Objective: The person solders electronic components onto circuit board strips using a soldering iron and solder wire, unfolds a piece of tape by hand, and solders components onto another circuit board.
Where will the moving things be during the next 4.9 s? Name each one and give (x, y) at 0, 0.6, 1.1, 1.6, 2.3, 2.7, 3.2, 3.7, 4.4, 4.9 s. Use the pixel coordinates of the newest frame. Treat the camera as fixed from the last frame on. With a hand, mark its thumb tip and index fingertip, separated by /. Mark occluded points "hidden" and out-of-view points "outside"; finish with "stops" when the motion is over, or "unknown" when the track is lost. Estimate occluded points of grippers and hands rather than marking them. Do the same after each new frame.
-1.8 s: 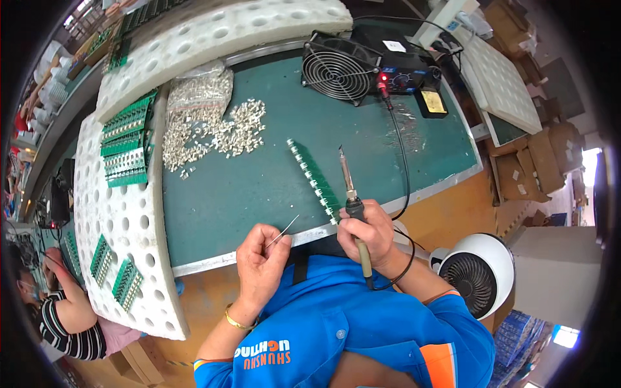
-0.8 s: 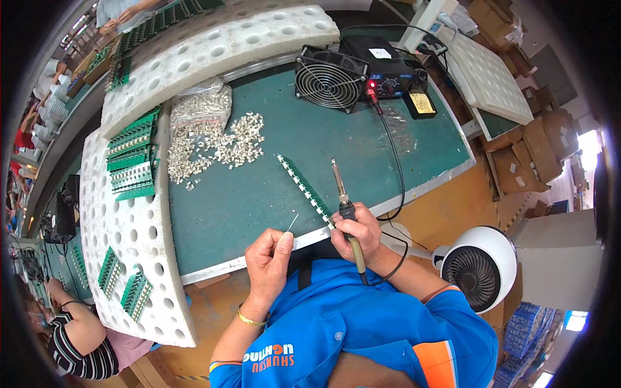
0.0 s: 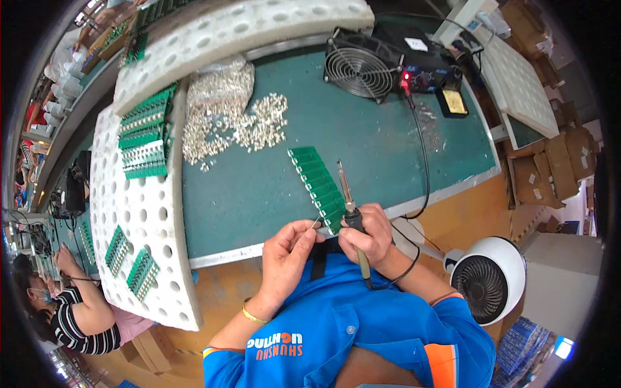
green circuit board strip: (318, 188) (311, 193) (312, 189) (349, 242) (362, 242) (348, 233) (337, 181) (319, 187) (302, 211) (301, 210)
soldering iron: (353, 218) (338, 230) (362, 188) (330, 198) (347, 207) (350, 206) (359, 194) (361, 188) (333, 196) (354, 229)
thin solder wire: (310, 228) (297, 245) (288, 249) (279, 261) (291, 266) (290, 276) (290, 240) (289, 248) (289, 259) (291, 259)
left hand: (310, 229)/(317, 225) (314, 244)/(310, 229) (303, 252)/(295, 238) (288, 259)/(282, 249) (301, 268)/(293, 258) (309, 272)/(300, 262) (302, 241)/(293, 233) (304, 244)/(296, 232) (303, 257)/(293, 250) (304, 259)/(293, 252)
right hand: (341, 227)/(344, 227) (329, 240)/(332, 241) (329, 224)/(349, 197) (334, 244)/(341, 210) (355, 247)/(358, 217) (345, 240)/(360, 211) (343, 213)/(346, 175) (334, 211)/(349, 177) (322, 225)/(324, 205) (379, 271)/(361, 230)

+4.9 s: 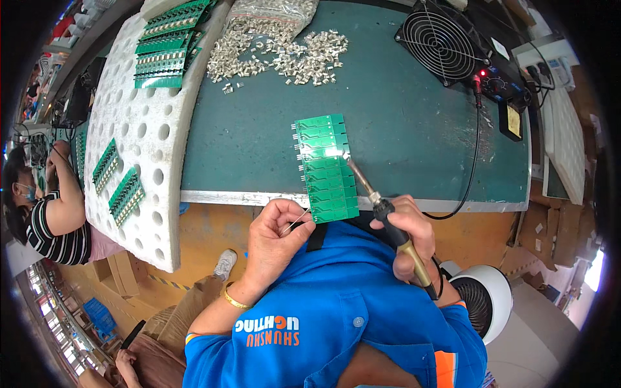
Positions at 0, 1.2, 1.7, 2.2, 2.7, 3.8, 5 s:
green circuit board strip: (326, 168) (334, 158) (331, 154) stops
soldering iron: (385, 212) (381, 225) (385, 243) (383, 241) (374, 206) (387, 238) (382, 239)
thin solder wire: (297, 220) (309, 215) (310, 214) (319, 215) (322, 211) stops
left hand: (311, 224)/(302, 212) (322, 220)/(312, 208) (312, 218)/(308, 215) (317, 219)/(315, 221) (318, 218)/(316, 222) (315, 214)/(314, 212) (318, 214)/(316, 214)
right hand: (398, 270)/(392, 216) (397, 274)/(385, 232) (391, 268)/(389, 245) (393, 260)/(387, 243) (374, 245)/(375, 208) (395, 246)/(387, 230) (383, 254)/(380, 237)

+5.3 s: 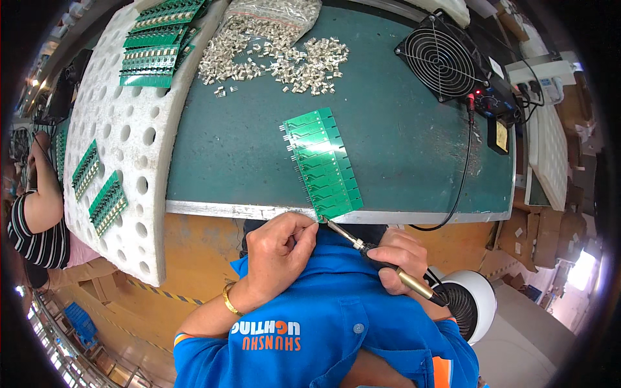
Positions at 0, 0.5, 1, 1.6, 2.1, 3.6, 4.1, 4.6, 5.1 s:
green circuit board strip: (323, 164) (323, 164) (324, 163) (324, 163) (326, 163) (322, 163) (315, 178) stops
soldering iron: (374, 253) (372, 253) (374, 252) (373, 251) (370, 254) (367, 171) (364, 177) (392, 226) (384, 253)
thin solder wire: (316, 223) (306, 225) (311, 217) (308, 218) (307, 217) (291, 227) (303, 231) stops
left hand: (313, 226)/(311, 226) (305, 212)/(312, 191) (308, 211)/(320, 196) (310, 215)/(316, 196) (309, 212)/(315, 196) (305, 229)/(310, 222) (313, 235)/(318, 227) (321, 238)/(321, 235) (321, 236)/(323, 233)
right hand: (376, 273)/(373, 252) (374, 269)/(372, 253) (378, 258)/(375, 252) (377, 256)/(373, 253) (375, 256)/(372, 254) (350, 193)/(356, 179) (348, 201)/(355, 186) (385, 259)/(390, 237) (389, 272)/(388, 254)

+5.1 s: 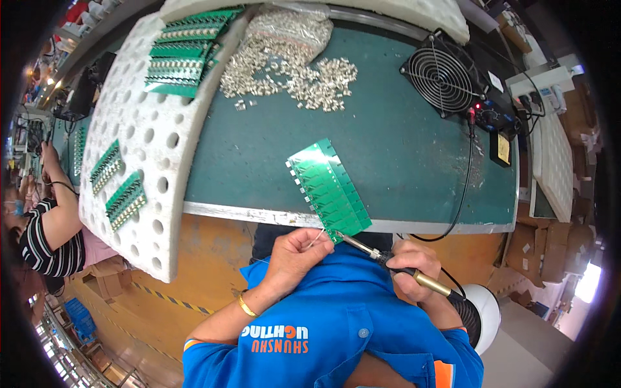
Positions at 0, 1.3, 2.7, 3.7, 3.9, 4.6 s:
green circuit board strip: (329, 189) (320, 189) (342, 179) (328, 185) stops
soldering iron: (387, 260) (377, 238) (388, 212) (368, 226) (386, 248) (385, 255)
thin solder wire: (313, 242) (297, 237) (335, 224) (313, 234) stops
left hand: (329, 244)/(330, 242) (314, 238)/(315, 236) (349, 233)/(351, 228) (327, 237)/(329, 236) stops
right hand: (392, 278)/(391, 261) (361, 261)/(369, 247) (359, 230)/(381, 221) (353, 249)/(366, 239) (385, 272)/(386, 254) (394, 266)/(387, 256)

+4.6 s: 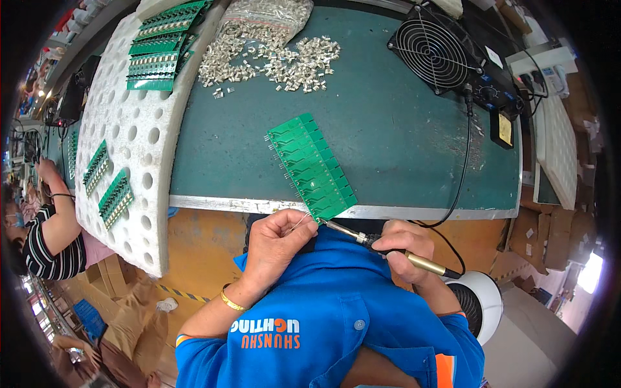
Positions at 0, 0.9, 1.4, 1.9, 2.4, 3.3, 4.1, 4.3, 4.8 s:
soldering iron: (376, 243) (376, 245) (376, 243) (377, 241) (375, 241) (385, 214) (448, 212) (458, 197) (459, 193)
thin solder wire: (299, 223) (297, 224) (297, 223) (296, 224) (294, 224) hidden (280, 214) (301, 240) hidden
left hand: (314, 224)/(315, 223) (314, 225)/(315, 224) (314, 224)/(314, 224) (314, 224)/(314, 224) (312, 225)/(312, 224) (331, 225)/(335, 239) (265, 230)/(254, 237) (245, 234)/(249, 235) (266, 198)/(270, 198)
right hand: (386, 255)/(378, 244) (386, 255)/(378, 246) (385, 252)/(378, 244) (386, 247)/(380, 243) (385, 246)/(379, 242) (369, 247)/(377, 227) (405, 231)/(429, 236) (418, 220)/(446, 222) (397, 207)/(424, 214)

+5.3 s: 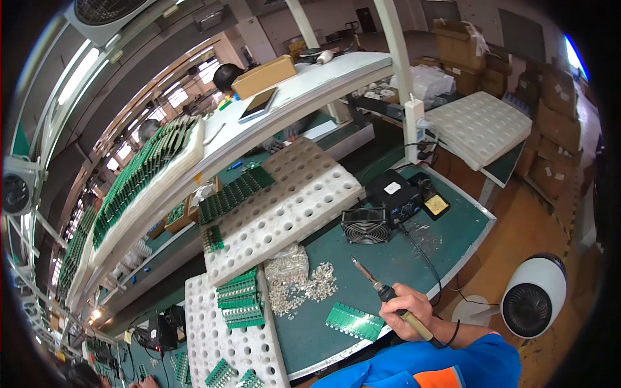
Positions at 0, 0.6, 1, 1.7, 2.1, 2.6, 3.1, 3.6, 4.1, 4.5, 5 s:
soldering iron: (390, 297) (405, 282) (438, 274) (434, 262) (431, 254) (420, 259) (390, 271) (365, 296) (358, 314) (373, 323) (358, 360)
thin solder wire: hidden hidden hidden hidden hidden hidden (383, 318) (359, 345) (350, 362) (362, 361) (368, 368)
left hand: (317, 337)/(321, 336) (318, 365)/(326, 364) (312, 376)/(323, 375) (330, 349)/(328, 355) (319, 350)/(318, 364) (330, 352)/(330, 360) (344, 346)/(342, 350) (351, 346)/(345, 350) (339, 374)/(341, 381) (352, 371)/(353, 378) (380, 370)/(377, 356)
right hand: (381, 312)/(387, 306) (400, 299)/(407, 291) (431, 292)/(440, 283) (427, 278)/(435, 267) (424, 271)/(431, 260) (412, 277)/(418, 266) (391, 289)/(393, 281) (373, 315)/(370, 304) (367, 329)/(361, 323) (377, 336)/(371, 332) (367, 366)/(359, 367)

